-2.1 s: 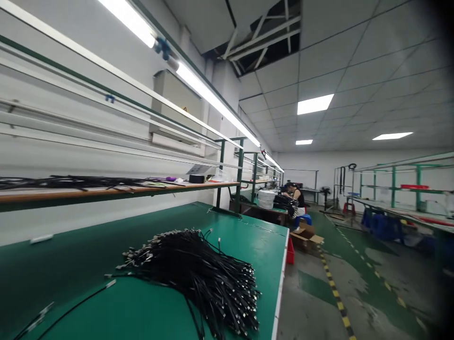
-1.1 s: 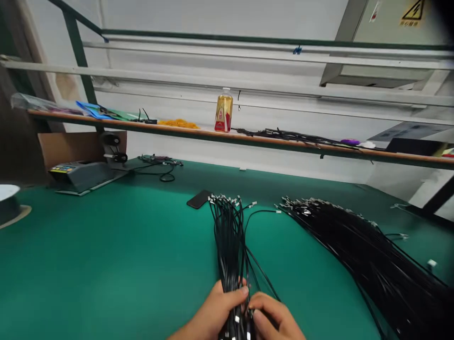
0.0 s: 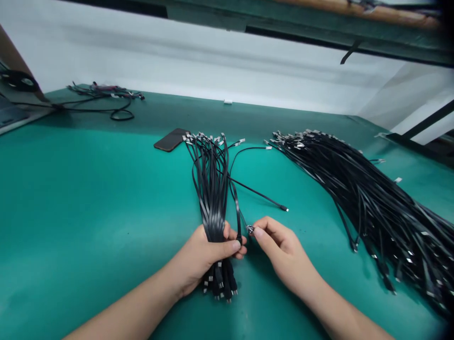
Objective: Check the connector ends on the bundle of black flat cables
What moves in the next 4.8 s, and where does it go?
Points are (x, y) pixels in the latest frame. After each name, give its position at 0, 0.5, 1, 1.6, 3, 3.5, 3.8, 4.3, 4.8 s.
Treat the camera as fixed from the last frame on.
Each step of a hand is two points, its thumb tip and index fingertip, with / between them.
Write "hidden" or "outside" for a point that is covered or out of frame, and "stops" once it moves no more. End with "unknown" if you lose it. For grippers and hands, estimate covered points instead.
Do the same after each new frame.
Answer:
small metal nail clipper: (253, 230) (252, 234) (249, 240) (247, 242) (243, 254) (246, 244) (254, 229) (248, 237) (247, 238)
left hand: (246, 242)/(229, 237) (248, 249)/(228, 241) (246, 250)/(228, 238) (245, 250)/(229, 240) (247, 242)/(234, 239) (251, 247)/(241, 237) (247, 245)/(237, 241) stops
right hand: (252, 227)/(255, 242) (252, 235)/(252, 245) (248, 240)/(248, 251) (247, 241)/(247, 252) (245, 246)/(240, 258) (246, 244)/(240, 250) (253, 229)/(248, 235) (247, 238)/(245, 247) (246, 238)/(245, 249)

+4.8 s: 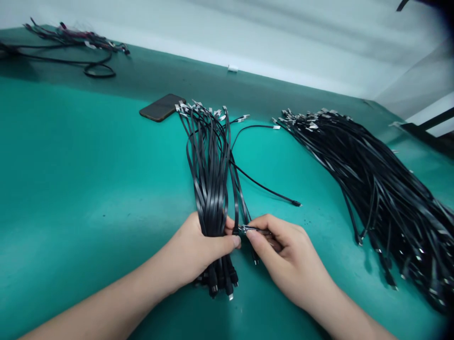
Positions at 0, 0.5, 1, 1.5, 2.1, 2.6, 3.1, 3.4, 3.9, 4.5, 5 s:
bundle of black flat cables: (211, 192) (213, 192) (213, 192) (214, 193) (214, 192) (215, 193) (215, 193) (218, 198) (214, 194) (210, 194) (209, 194)
small metal nail clipper: (249, 229) (258, 217) (257, 219) (253, 229) (247, 235) (247, 235) (251, 230) (270, 215) (244, 257) (229, 275) (229, 266)
left hand: (244, 240)/(233, 229) (246, 238)/(235, 230) (250, 236)/(241, 233) (253, 252)/(224, 237) (250, 250)/(225, 237) (250, 251)/(225, 240) (252, 249)/(226, 238) (242, 227)/(239, 232) (251, 234)/(242, 222) (254, 237)/(225, 227) (239, 218)/(228, 226)
right hand: (247, 228)/(245, 241) (259, 217)/(254, 228) (258, 219)/(254, 229) (253, 229)/(248, 236) (245, 234)/(242, 245) (245, 235)/(244, 249) (252, 227)/(250, 242) (273, 215)/(267, 220) (245, 250)/(239, 263) (232, 272)/(224, 281) (230, 262)/(225, 268)

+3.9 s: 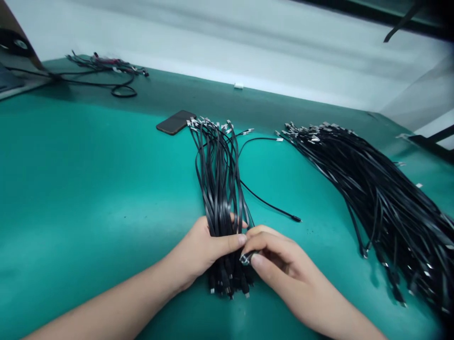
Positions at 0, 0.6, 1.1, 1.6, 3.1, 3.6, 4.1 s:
small metal nail clipper: (248, 258) (234, 273) (233, 267) (256, 227) (253, 235) (251, 235) (260, 223)
left hand: (254, 237)/(246, 227) (256, 240)/(230, 231) (243, 223)/(233, 231) (253, 254)/(240, 240) (246, 240)/(234, 233) (245, 239)/(235, 233) (247, 237)/(239, 232)
right hand: (249, 251)/(243, 264) (236, 270)/(229, 279) (235, 263)/(230, 269) (257, 225)/(247, 228) (250, 233)/(249, 244) (250, 235)/(248, 247) (260, 222)/(257, 227)

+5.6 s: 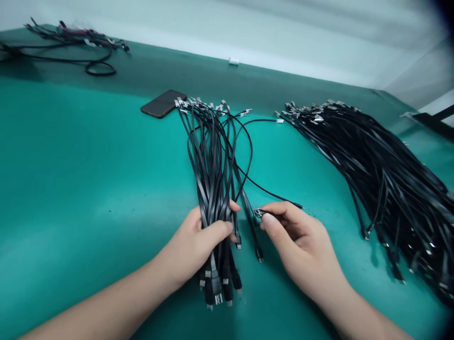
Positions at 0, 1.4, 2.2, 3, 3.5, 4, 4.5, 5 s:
small metal nail clipper: (260, 214) (251, 224) (253, 226) (253, 228) (259, 215) (259, 218) (256, 229) (251, 230)
left hand: (233, 221)/(236, 210) (257, 249)/(245, 223) (250, 231)/(238, 216) (252, 233)/(238, 217) (252, 233)/(237, 215) (254, 234)/(242, 217) (252, 243)/(233, 214) (254, 243)/(233, 213)
right hand: (263, 214)/(256, 219) (252, 222)/(244, 226) (251, 223)/(249, 236) (253, 227)/(251, 241) (260, 215)/(255, 222) (261, 216)/(252, 221) (256, 226)/(253, 237) (248, 229)/(247, 240)

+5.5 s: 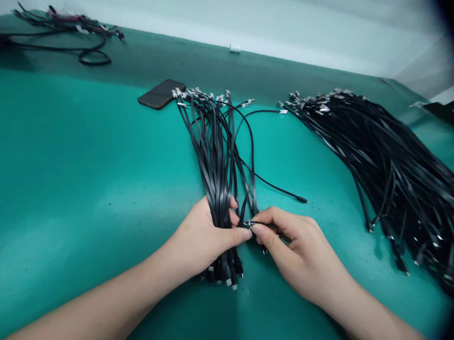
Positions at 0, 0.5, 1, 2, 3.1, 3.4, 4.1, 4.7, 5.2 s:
small metal nail clipper: (254, 225) (281, 204) (249, 247) (268, 202) (257, 216) (255, 216) (255, 217) (264, 208) (256, 218)
left hand: (256, 235)/(236, 207) (246, 224)/(242, 207) (251, 217)/(244, 198) (257, 236)/(249, 225) (252, 223)/(244, 219) (251, 223)/(244, 219) (252, 224)/(244, 219) (256, 225)/(247, 221) (254, 226)/(236, 223)
right hand: (252, 223)/(253, 238) (283, 206)/(274, 208) (250, 239)/(246, 253) (269, 201)/(260, 199) (260, 217)/(252, 220) (258, 217)/(249, 221) (256, 217)/(250, 222) (268, 209)/(260, 211) (255, 217)/(251, 222)

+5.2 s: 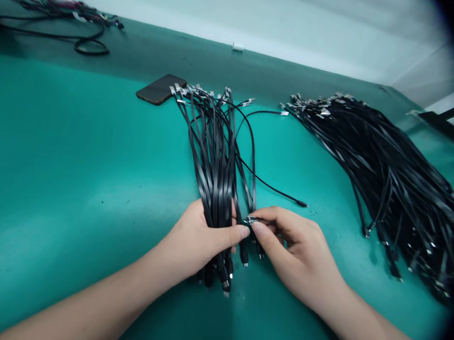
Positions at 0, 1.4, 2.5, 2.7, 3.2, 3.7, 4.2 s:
small metal nail clipper: (254, 221) (272, 205) (256, 216) (251, 209) (258, 220) (254, 225) (254, 228)
left hand: (252, 229)/(234, 225) (247, 218)/(242, 220) (252, 230)/(236, 214) (256, 239)/(242, 224) (248, 232)/(233, 218) stops
right hand: (254, 220)/(249, 225) (274, 204)/(265, 207) (257, 214)/(248, 217) (255, 208)/(243, 208) (262, 218)/(258, 228) (256, 222)/(250, 233) (255, 227)/(253, 241)

